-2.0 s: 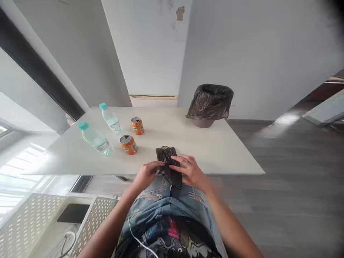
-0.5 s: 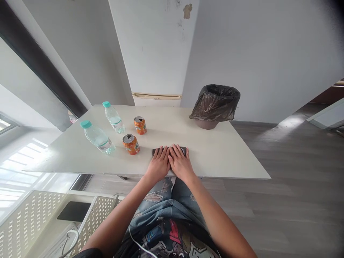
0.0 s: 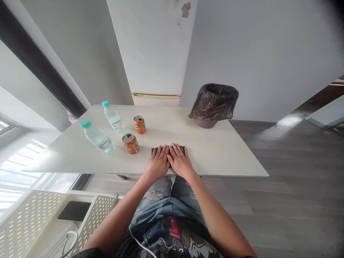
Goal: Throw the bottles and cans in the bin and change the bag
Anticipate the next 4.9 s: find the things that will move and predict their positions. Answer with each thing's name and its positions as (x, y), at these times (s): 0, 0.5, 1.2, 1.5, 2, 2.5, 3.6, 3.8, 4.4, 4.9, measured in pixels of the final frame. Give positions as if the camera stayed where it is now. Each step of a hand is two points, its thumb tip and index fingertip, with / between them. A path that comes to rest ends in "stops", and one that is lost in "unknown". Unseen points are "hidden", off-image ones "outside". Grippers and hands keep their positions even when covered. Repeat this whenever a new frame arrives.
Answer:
folded black trash bag: (168, 152) (172, 157) (183, 138) (176, 155) (175, 154) (176, 152) (176, 151) (177, 151) (176, 151) (199, 146)
left hand: (168, 160)/(169, 148) (164, 147)/(166, 142) (174, 139)/(169, 142) (167, 158)/(169, 144) (173, 155)/(172, 157) (170, 144)/(170, 140) (175, 156)/(178, 146) (175, 156)/(178, 147) (176, 157)/(178, 147) (160, 150)/(164, 151)
right hand: (168, 156)/(168, 147) (187, 165)/(186, 167) (186, 153)/(191, 147) (187, 158)/(182, 159) (180, 159)/(180, 165) (182, 148)/(181, 151) (177, 155)/(176, 145) (178, 156)/(176, 145) (178, 156)/(177, 145) (200, 156)/(195, 147)

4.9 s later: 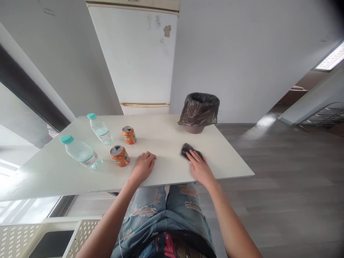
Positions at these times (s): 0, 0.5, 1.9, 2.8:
folded black trash bag: (190, 152) (223, 152) (232, 160) (232, 160)
clear bottle with teal cap: (82, 153) (82, 153) (82, 153) (164, 117)
small mauve bin: (196, 121) (196, 121) (160, 139) (164, 140)
thin black bin liner: (200, 110) (200, 110) (160, 131) (167, 139)
left hand: (152, 160)/(155, 161) (152, 162)/(156, 161) (84, 146)/(38, 146) (163, 145)/(144, 121)
right hand: (191, 162)/(186, 154) (225, 153)/(223, 147) (170, 140)/(166, 125) (168, 96)/(172, 95)

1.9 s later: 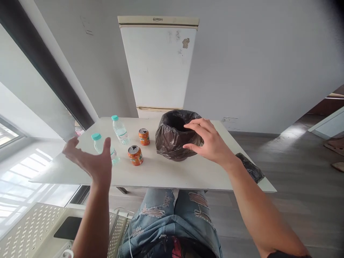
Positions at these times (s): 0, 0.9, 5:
clear bottle with teal cap: (103, 148) (179, 121) (201, 123)
clear bottle with teal cap: (121, 131) (121, 131) (132, 124)
small mauve bin: (176, 142) (183, 143) (183, 143)
thin black bin liner: (176, 134) (190, 131) (190, 131)
left hand: (109, 143)/(78, 139) (180, 148)/(166, 124) (142, 134)/(125, 117)
right hand: (186, 144)/(183, 129) (193, 105)/(195, 104) unknown

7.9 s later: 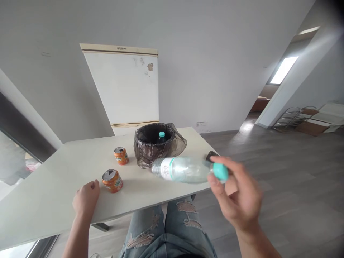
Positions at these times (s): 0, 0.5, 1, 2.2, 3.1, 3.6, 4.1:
clear bottle with teal cap: (187, 170) (167, 129) hidden hidden (169, 138) stops
orange soda can: (112, 181) (112, 181) (112, 181) (131, 131) hidden hidden hidden
orange soda can: (121, 156) (121, 156) (121, 156) (121, 156) (144, 132) (154, 122) (154, 137)
right hand: (213, 175)/(214, 161) (173, 119)/(172, 114) (165, 141)/(163, 141) (131, 140)/(131, 125) (115, 156)/(117, 147) (149, 126)/(149, 116) (151, 136)/(150, 134)

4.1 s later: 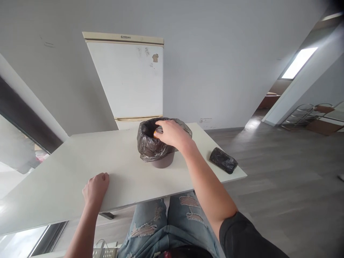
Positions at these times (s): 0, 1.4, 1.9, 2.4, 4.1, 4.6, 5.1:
orange soda can: (159, 131) (168, 134) stops
left hand: (106, 174)/(107, 183) (106, 175)/(107, 183) (106, 175)/(107, 183) (106, 175)/(107, 183) (164, 214)/(167, 216) (166, 216)/(168, 219) (164, 200)/(163, 197)

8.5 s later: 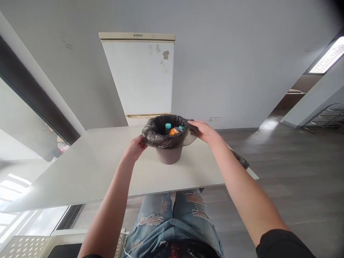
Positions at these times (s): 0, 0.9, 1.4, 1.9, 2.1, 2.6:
thin black bin liner: (168, 134) (168, 122) (169, 120) (171, 123) stops
right hand: (188, 118)/(191, 121) (217, 115)/(211, 123) (197, 106)/(196, 108) (179, 108)/(183, 108) (174, 107)/(178, 107) (171, 115)/(177, 110)

